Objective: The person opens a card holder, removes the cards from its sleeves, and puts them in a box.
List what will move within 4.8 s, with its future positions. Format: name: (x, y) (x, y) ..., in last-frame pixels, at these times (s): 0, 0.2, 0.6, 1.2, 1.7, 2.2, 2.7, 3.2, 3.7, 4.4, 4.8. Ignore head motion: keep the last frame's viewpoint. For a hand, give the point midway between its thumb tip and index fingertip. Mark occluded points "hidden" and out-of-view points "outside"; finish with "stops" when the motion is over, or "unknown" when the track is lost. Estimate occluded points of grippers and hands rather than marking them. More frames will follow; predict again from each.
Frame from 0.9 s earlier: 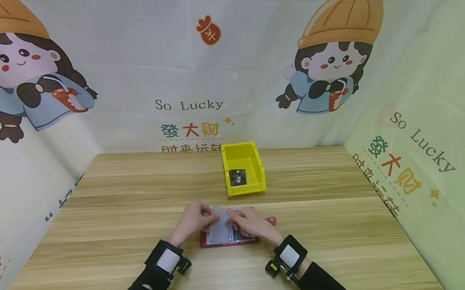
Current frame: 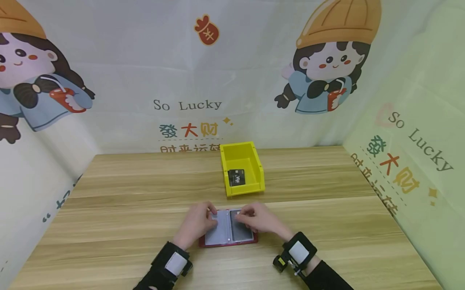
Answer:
black chip card: (241, 226) (241, 226) (241, 226) (241, 226) (242, 225) (241, 225) (241, 225) (238, 224) (230, 225) (220, 224) (227, 219)
left hand: (212, 213) (214, 216) (222, 213) (225, 215) (226, 216) (226, 216) (226, 217) (223, 216) (216, 217) (207, 216) (212, 212)
right hand: (231, 216) (239, 218) (243, 220) (242, 220) (242, 220) (243, 220) (242, 221) (242, 220) (243, 220) (242, 220) (236, 215)

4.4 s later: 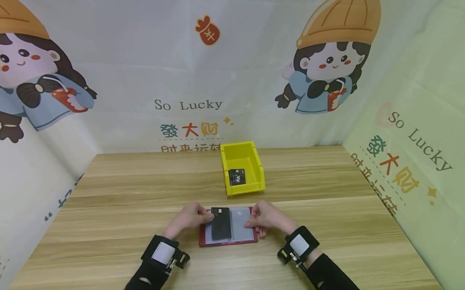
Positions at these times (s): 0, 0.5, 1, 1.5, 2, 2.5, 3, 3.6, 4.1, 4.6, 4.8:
black chip card: (221, 223) (227, 218) (237, 215) (245, 210) (244, 199) (244, 182) (239, 172) (241, 171) (237, 176) stops
left hand: (208, 215) (213, 211) (222, 209) (229, 210) (231, 214) stops
right hand: (243, 219) (237, 214) (237, 213) (244, 207) (244, 197) (242, 182) (238, 172) (235, 162) (232, 170) stops

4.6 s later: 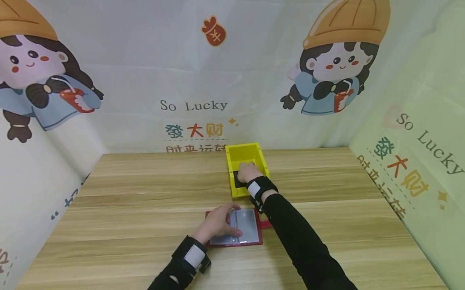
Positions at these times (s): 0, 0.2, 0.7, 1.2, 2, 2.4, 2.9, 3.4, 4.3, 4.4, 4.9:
left hand: (235, 216) (235, 216) (235, 216) (235, 215) (235, 215) (235, 215) (235, 212) (233, 207) (228, 209) (226, 209) (217, 216)
right hand: (235, 172) (235, 172) (234, 170) (239, 172) (244, 204) (241, 207) (242, 206) (249, 211) (235, 211) (232, 211) (227, 215)

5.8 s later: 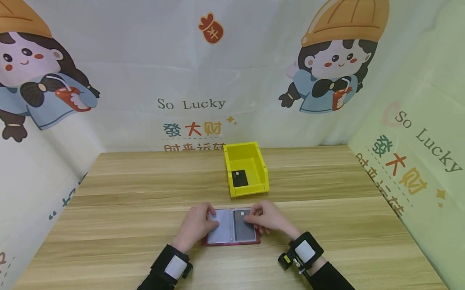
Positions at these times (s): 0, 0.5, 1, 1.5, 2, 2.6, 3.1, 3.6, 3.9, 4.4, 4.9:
black chip card: (244, 226) (244, 226) (244, 226) (244, 225) (245, 225) (244, 225) (244, 225) (240, 225) (235, 225) (232, 224) (225, 223)
left hand: (213, 214) (222, 214) (228, 212) (229, 215) (228, 216) (230, 216) (229, 217) (224, 217) (221, 217) (217, 216) (212, 215)

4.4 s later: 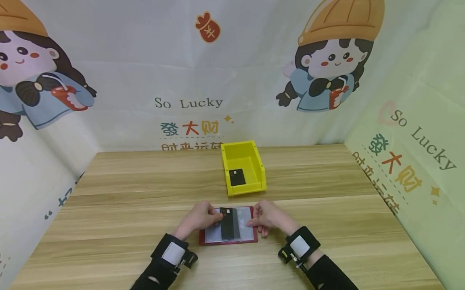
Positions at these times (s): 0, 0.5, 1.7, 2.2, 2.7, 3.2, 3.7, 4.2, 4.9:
black chip card: (230, 223) (222, 221) (241, 216) (247, 207) (247, 192) (245, 176) (241, 169) (237, 169) (237, 173)
left hand: (215, 215) (209, 214) (225, 210) (232, 212) stops
right hand: (245, 218) (245, 218) (242, 212) (246, 205) (246, 192) (244, 177) (240, 170) (235, 170) (233, 173)

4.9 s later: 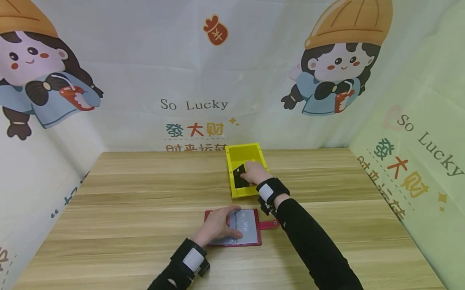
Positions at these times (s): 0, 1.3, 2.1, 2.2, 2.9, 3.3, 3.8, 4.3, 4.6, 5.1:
left hand: (236, 217) (236, 217) (236, 217) (236, 216) (236, 216) (236, 216) (236, 216) (235, 215) (233, 211) (229, 206)
right hand: (237, 175) (238, 174) (238, 177) (239, 179) (243, 202) (241, 208) (241, 208) (243, 207) stops

